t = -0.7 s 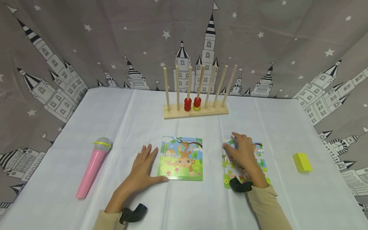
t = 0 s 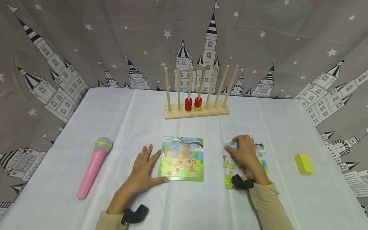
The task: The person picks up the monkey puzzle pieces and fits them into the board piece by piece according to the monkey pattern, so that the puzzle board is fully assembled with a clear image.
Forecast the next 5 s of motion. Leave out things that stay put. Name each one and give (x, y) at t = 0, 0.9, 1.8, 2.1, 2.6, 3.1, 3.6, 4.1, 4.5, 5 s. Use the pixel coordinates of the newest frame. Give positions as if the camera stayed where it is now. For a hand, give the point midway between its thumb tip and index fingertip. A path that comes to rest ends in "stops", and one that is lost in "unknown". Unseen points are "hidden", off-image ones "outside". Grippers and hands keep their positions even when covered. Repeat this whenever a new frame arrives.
blue puzzle corner piece with green leaves: (231, 145) (229, 143) (185, 141) (174, 141) (171, 142) stops
right hand: (222, 143) (222, 141) (178, 139) (167, 139) (164, 141) stops

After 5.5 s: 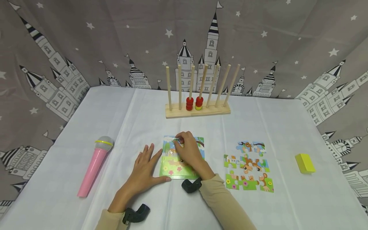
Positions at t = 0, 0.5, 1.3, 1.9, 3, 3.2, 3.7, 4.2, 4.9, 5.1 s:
blue puzzle edge piece with monkey tail: (244, 147) (244, 147) (244, 147) (244, 146) (245, 146) (244, 146) (239, 146) (218, 147) (184, 143) (181, 143)
right hand: (168, 140) (197, 140) (241, 141) (237, 144) (239, 144) (238, 143) (232, 142) (211, 144) (179, 142) (176, 142)

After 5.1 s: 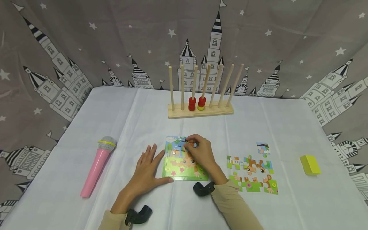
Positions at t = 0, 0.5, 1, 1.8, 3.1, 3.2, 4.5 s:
right hand: (178, 142) (179, 142) (178, 143) (177, 144) (169, 154) (169, 154) (233, 137)

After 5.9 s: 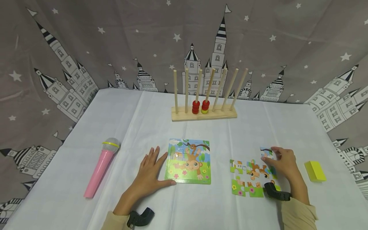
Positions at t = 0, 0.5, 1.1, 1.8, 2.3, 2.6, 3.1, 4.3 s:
blue puzzle corner piece with brown branch: (266, 153) (267, 153) (266, 153) (240, 148) (212, 146) (205, 147) (201, 147) (200, 148)
right hand: (260, 153) (261, 153) (262, 149) (232, 146) (205, 143) (198, 143) (194, 146) (192, 146)

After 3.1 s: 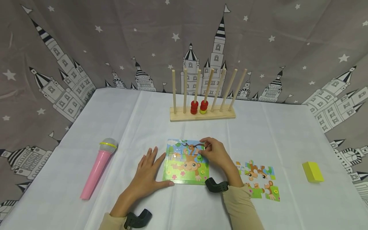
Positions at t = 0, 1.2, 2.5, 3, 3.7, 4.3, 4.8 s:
right hand: (193, 147) (190, 147) (201, 152) (223, 163) (227, 167) (228, 166) (228, 164)

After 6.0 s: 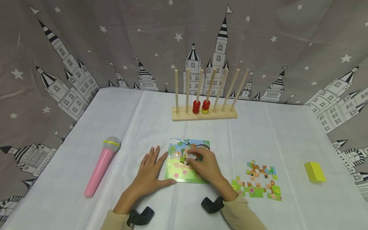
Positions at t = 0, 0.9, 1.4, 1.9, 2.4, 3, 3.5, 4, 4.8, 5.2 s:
green puzzle edge piece with small house: (188, 156) (179, 157) stops
right hand: (180, 156) (172, 155) (171, 156) (172, 157) (174, 154) (214, 155) (251, 159) (247, 165) (245, 168) (244, 168)

